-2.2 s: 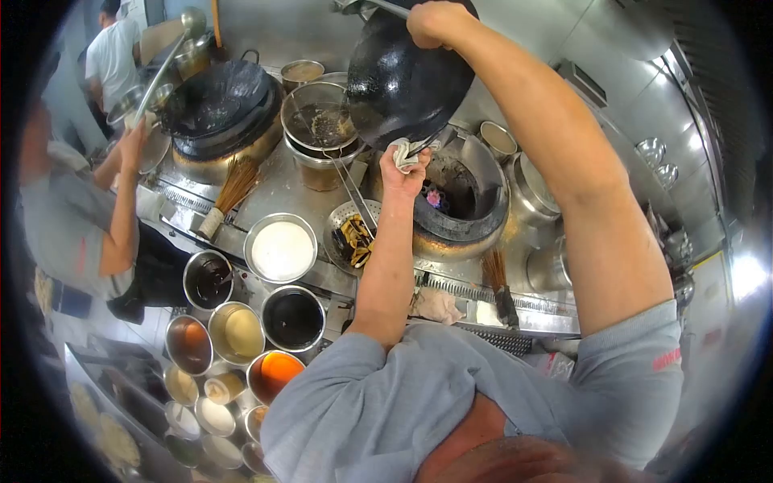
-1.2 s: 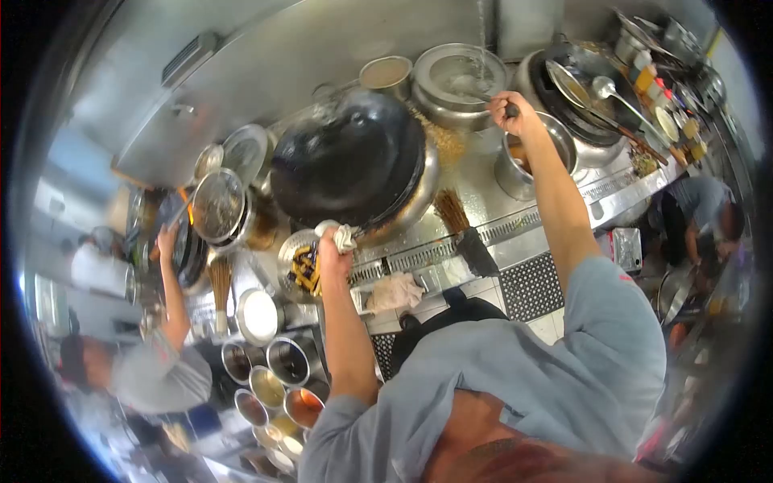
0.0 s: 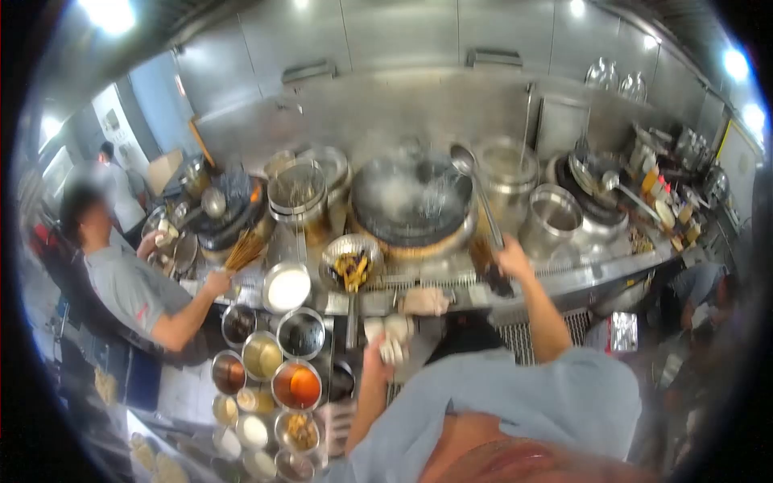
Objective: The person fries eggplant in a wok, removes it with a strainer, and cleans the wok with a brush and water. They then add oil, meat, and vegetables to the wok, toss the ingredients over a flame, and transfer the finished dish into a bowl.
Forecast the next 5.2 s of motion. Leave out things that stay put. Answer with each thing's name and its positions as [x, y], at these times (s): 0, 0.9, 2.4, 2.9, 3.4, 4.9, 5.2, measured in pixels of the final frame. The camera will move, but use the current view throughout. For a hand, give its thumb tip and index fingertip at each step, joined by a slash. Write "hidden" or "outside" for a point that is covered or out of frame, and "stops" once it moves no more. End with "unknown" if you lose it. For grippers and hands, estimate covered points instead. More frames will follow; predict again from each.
large black wok: [411, 200] [411, 200] [411, 200] [409, 192] [412, 193] [430, 170] [412, 193]
long steel ladle: [479, 197] [512, 245] stops
white cloth: [390, 338] [402, 355] [366, 342] [405, 230] [398, 229] [394, 189] [387, 236]
bamboo wok brush with dark handle: [490, 266] [498, 264] hidden [394, 199] [403, 180] [424, 234] [490, 248]
left hand: [379, 334]/[390, 331] [392, 350]/[405, 344] [360, 333]/[372, 331] [391, 221]/[407, 227] [403, 226]/[399, 225] [405, 200]/[385, 185] [390, 231]/[379, 231]
right hand: [497, 252]/[496, 243] [512, 268]/[506, 272] [433, 242]/[425, 243] [407, 203]/[409, 202] [410, 188]/[411, 193] [455, 239]/[457, 222] [494, 264]/[499, 259]

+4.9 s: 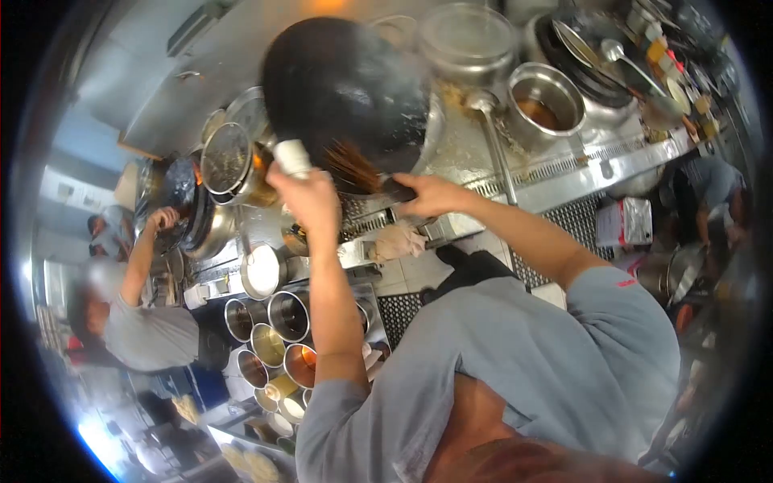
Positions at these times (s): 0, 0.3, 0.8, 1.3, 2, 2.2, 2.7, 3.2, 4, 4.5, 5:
large black wok: [345, 97] [345, 117] [352, 114] [352, 114] [352, 114] [352, 114] [352, 114] [342, 118] [352, 116] stops
white cloth: [292, 161] [328, 188] [348, 236] [346, 235] [337, 272] [335, 258] [351, 260] [362, 167] [392, 359] [432, 434] [469, 455]
bamboo wok brush with dark handle: [368, 175] [463, 165] [472, 177] [472, 177] [493, 127] [389, 99] [356, 29] [355, 22] hidden hidden hidden
left hand: [312, 170]/[279, 162] [328, 183]/[318, 185] [336, 223]/[345, 217] [329, 226]/[345, 223] [320, 268]/[335, 263] [318, 258]/[331, 252] [326, 260]/[348, 247] [370, 163]/[361, 168] [377, 356]/[371, 344] [411, 435]/[417, 427] [453, 465]/[453, 459]
right hand: [407, 177]/[408, 146] [471, 190]/[478, 177] [551, 209]/[549, 180] [616, 106]/[596, 81] [516, 151]/[513, 133] [424, 92]/[411, 80] [360, 40]/[364, 29] [360, 59]/[359, 56] [420, 164]/[414, 162] [486, 279]/[489, 273] [472, 255]/[464, 244]

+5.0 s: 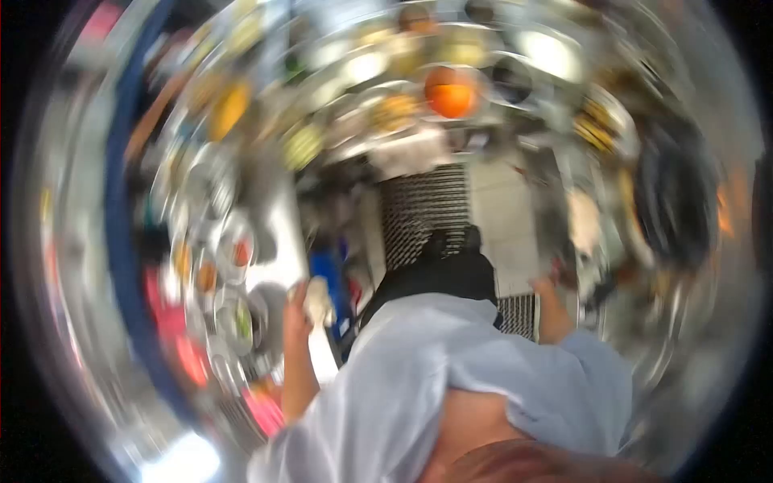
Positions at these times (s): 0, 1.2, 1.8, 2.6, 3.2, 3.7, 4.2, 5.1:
white cloth: [318, 302] [279, 410] [373, 235] [703, 165] hidden [715, 165] [521, 199] [237, 355]
steel bowl for green vegetables: [238, 321] [255, 383] [425, 175] hidden hidden [731, 178] [555, 146] [211, 364]
steel bowl for fried meat: [205, 274] [236, 314] [566, 238] hidden [727, 233] [732, 217] [700, 166] [204, 364]
fried meat pieces: [205, 274] [248, 304] [558, 213] [707, 198] [680, 182] stops
chopped green vegetables with chili: [243, 321] [283, 372] [418, 166] [663, 181] stops
left hand: [302, 286]/[307, 282] [273, 401]/[272, 395] [385, 203]/[385, 196] unknown
right hand: [525, 277]/[534, 268] [249, 296]/[247, 285] [573, 271]/[571, 255] unknown

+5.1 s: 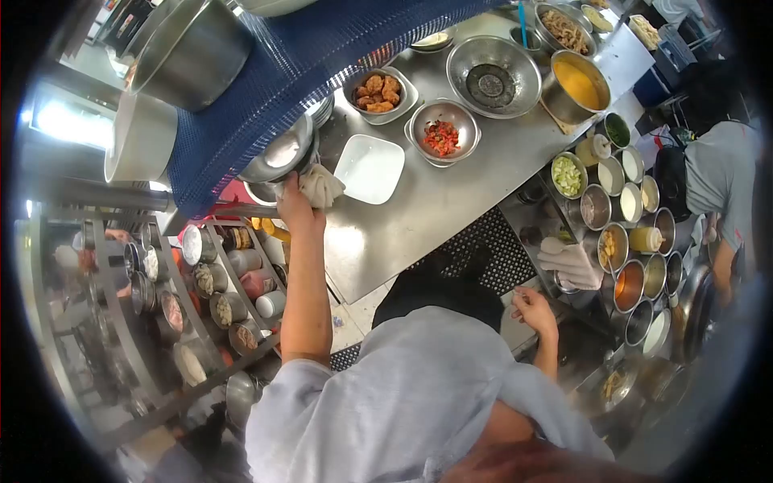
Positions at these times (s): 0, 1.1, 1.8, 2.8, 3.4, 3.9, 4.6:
long steel ladle: [483, 465] [483, 465] [483, 465] [483, 465] [483, 465] [483, 465] outside
white cloth: [318, 186] [375, 162] [374, 139] [475, 299] hidden hidden [491, 340]
steel bowl for fried meat: [278, 146] [275, 163] stops
second steel bowl of fried meat: [376, 93] [376, 114] [380, 98] stops
left hand: [295, 172]/[292, 165] [364, 141]/[361, 136] [364, 119]/[362, 115] [479, 298]/[492, 292] [507, 349]/[510, 338] [518, 360]/[521, 348] [502, 344]/[505, 333]
right hand: [516, 300]/[517, 291] [538, 277]/[539, 275] [553, 282]/[555, 282] [463, 387]/[466, 383] [401, 381]/[404, 380] [447, 401]/[442, 401] [476, 474]/[472, 472]

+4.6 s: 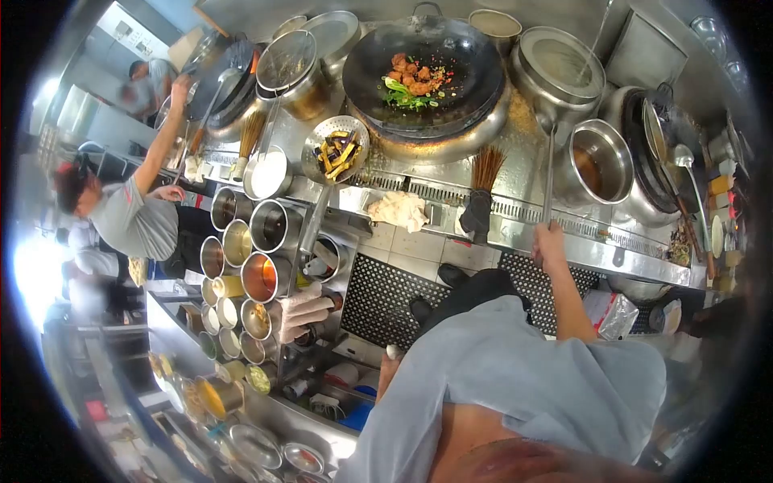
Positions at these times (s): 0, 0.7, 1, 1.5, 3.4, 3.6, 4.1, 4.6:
long steel ladle: [550, 175] [445, 100] [456, 99] [499, 129] hidden hidden [328, 186] [364, 160]
white cloth: [393, 353] [386, 348] [390, 367] [391, 365] [399, 368] [414, 378] [442, 398] [442, 391]
left hand: [387, 344]/[382, 338] [397, 349]/[392, 345] [409, 374]/[399, 366] [404, 367]/[401, 370] [403, 364]/[394, 366] [416, 373]/[408, 375] [438, 394]/[443, 395] [443, 385]/[446, 391]
right hand: [538, 224]/[540, 227] [470, 152]/[473, 148] [472, 150]/[476, 144] [507, 197]/[507, 194] [489, 221]/[472, 210] [454, 220]/[443, 221] [311, 294]/[326, 284] [332, 282]/[337, 271]

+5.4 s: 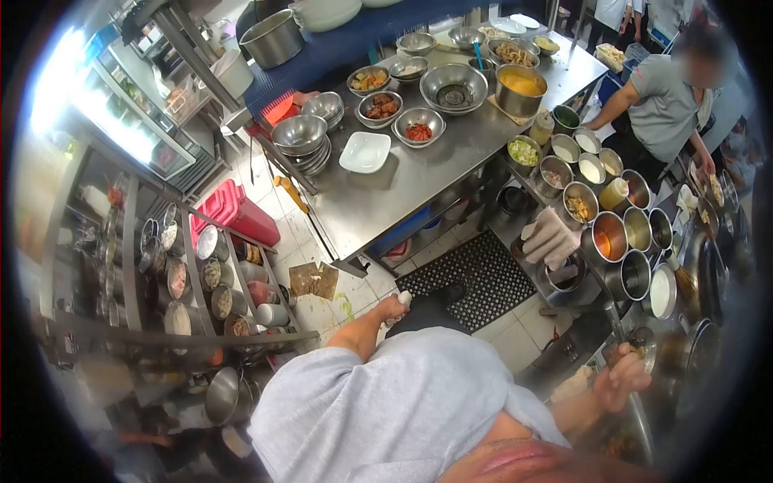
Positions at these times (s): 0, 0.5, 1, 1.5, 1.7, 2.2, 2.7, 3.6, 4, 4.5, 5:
long steel ladle: [640, 417] [643, 413] [639, 411] [641, 401] [650, 400] [664, 409] [648, 416] [632, 382] [631, 382] [639, 395] [627, 345]
white cloth: [402, 301] [399, 301] [400, 298] [399, 296] [399, 298] [391, 299] [392, 297] [398, 298] [399, 298] [398, 291] [343, 223]
left hand: [408, 310]/[397, 301] [406, 310]/[393, 301] [406, 308]/[392, 295] [405, 306]/[391, 295] [404, 306]/[391, 298] [386, 319]/[399, 308] [397, 306]/[390, 302] [406, 307]/[395, 303] [406, 308]/[398, 307] [404, 300]/[392, 289] [340, 213]/[325, 204]
right hand: [624, 379]/[629, 386] [627, 374]/[627, 380] [621, 372]/[623, 376] [617, 362]/[622, 363] [617, 358]/[621, 357] [605, 352]/[607, 347] [590, 340]/[596, 341] [598, 335]/[600, 337] [596, 335]/[598, 336] [601, 338]/[601, 338] [579, 295]/[581, 293]

